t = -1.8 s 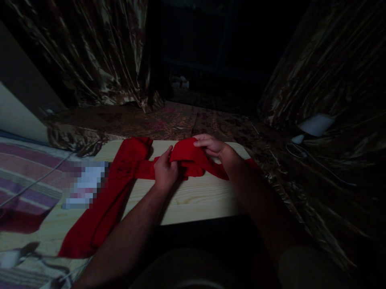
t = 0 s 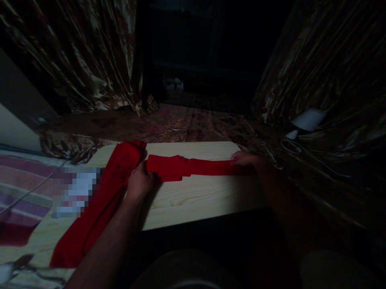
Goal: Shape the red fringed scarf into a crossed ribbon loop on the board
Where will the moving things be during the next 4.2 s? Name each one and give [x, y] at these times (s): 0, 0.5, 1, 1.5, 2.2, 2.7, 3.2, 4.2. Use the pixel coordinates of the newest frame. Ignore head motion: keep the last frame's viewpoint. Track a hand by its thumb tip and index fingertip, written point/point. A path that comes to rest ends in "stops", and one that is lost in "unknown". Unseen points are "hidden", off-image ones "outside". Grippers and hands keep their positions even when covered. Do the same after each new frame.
red fringed scarf: [192, 167] [192, 165] [191, 165] [194, 166] [196, 165] [195, 164] [192, 165] [179, 168]
left hand: [150, 172]/[149, 162] [152, 171]/[151, 161] [151, 172]/[150, 161] [160, 168]/[156, 150] [175, 165]/[172, 156] [178, 167]/[172, 156] [177, 167]/[172, 157] [142, 159]/[148, 158]
right hand: [230, 165]/[234, 164] [233, 158]/[232, 157] [196, 171]/[196, 159] [200, 168]/[198, 160] [212, 162]/[216, 155] [226, 161]/[230, 154] [234, 157]/[236, 150] [181, 169]/[180, 156]

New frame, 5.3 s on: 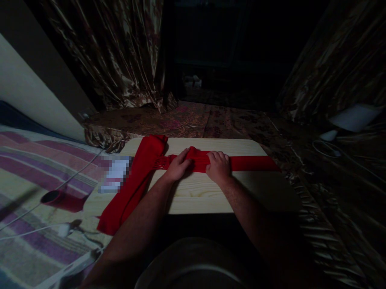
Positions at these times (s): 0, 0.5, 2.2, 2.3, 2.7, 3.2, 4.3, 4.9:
red fringed scarf: [203, 161] [202, 162] [219, 161] [218, 161] [218, 160] [214, 163] [221, 159] [212, 154]
left hand: [190, 159]/[190, 149] [178, 153]/[178, 151] [194, 160]/[190, 155] [197, 166]/[190, 155] [198, 174]/[193, 157] [198, 174]/[193, 156] [199, 172]/[192, 157] [205, 167]/[198, 151]

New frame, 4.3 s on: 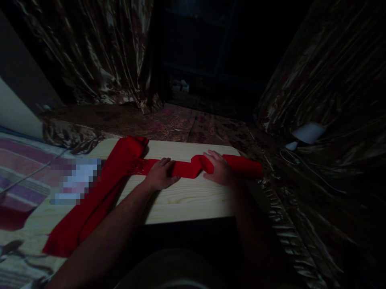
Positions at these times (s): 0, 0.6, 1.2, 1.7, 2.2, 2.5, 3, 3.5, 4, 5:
red fringed scarf: [201, 164] [193, 159] [193, 159] [196, 153] [188, 162] [187, 160] [179, 150] [181, 151] [184, 153] [186, 159]
left hand: [179, 177]/[174, 161] [186, 172]/[179, 156] [184, 168]/[184, 154] [191, 153]/[193, 149] [162, 155]/[163, 156] [164, 155]/[166, 154] [155, 155]/[151, 145] [156, 157]/[153, 150] [161, 158]/[160, 156] [158, 156]/[159, 146]
right hand: [205, 172]/[204, 154] [199, 162]/[195, 149] [197, 164]/[193, 152] [202, 163]/[204, 149] [201, 166]/[201, 152] [203, 165]/[199, 159] [190, 155]/[185, 145] [179, 181]/[178, 180] [191, 199]/[190, 197] [200, 170]/[197, 163]

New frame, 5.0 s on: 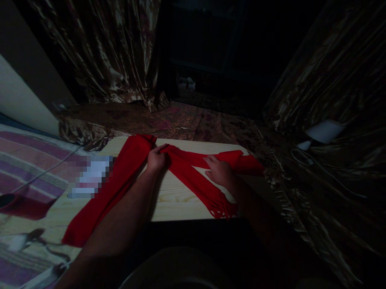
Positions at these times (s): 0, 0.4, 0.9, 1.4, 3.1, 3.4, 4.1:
red fringed scarf: [193, 158] [192, 151] [193, 150] [197, 151] [206, 169] [215, 159] [213, 163]
left hand: [166, 155]/[167, 145] [166, 153]/[166, 143] [163, 154]/[166, 148] [180, 162]/[181, 153] [207, 150]/[207, 147] [209, 156]/[210, 156] [217, 166]/[210, 160]
right hand: [208, 169]/[205, 163] [209, 154]/[205, 153] [211, 155]/[206, 153] [227, 166]/[227, 163] [219, 176]/[206, 168] [235, 158]/[227, 142] [220, 160]/[213, 152]

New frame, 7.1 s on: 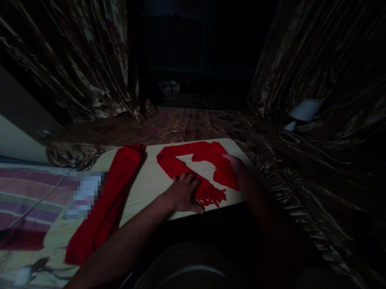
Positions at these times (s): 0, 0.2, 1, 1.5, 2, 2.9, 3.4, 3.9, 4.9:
red fringed scarf: [204, 153] [203, 152] [204, 153] [192, 165] [186, 172] [191, 176] [185, 172] stops
left hand: [202, 214]/[202, 181] [204, 215]/[202, 183] [194, 200]/[198, 189] [163, 139]/[164, 141] [186, 141]/[183, 145] [183, 194]/[188, 178] [178, 162]/[178, 159] [177, 161]/[171, 153] [176, 158]/[169, 154]

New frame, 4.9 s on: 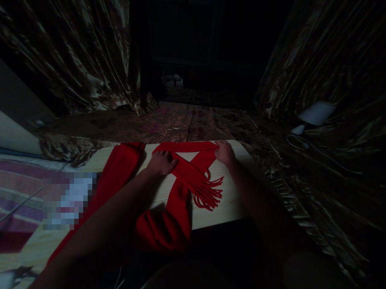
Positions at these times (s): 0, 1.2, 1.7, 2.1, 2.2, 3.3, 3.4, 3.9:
red fringed scarf: [188, 176] [188, 181] [196, 167] [199, 169] [200, 170] [198, 172] [198, 172] [195, 176]
left hand: [178, 159]/[170, 154] [185, 180]/[191, 172] [180, 167]/[183, 178] [185, 179]/[175, 184] [186, 179]/[174, 183] [187, 176]/[184, 172] stops
right hand: [217, 150]/[213, 144] [159, 235]/[159, 223] [231, 138]/[224, 135] [250, 142]/[245, 137] unknown

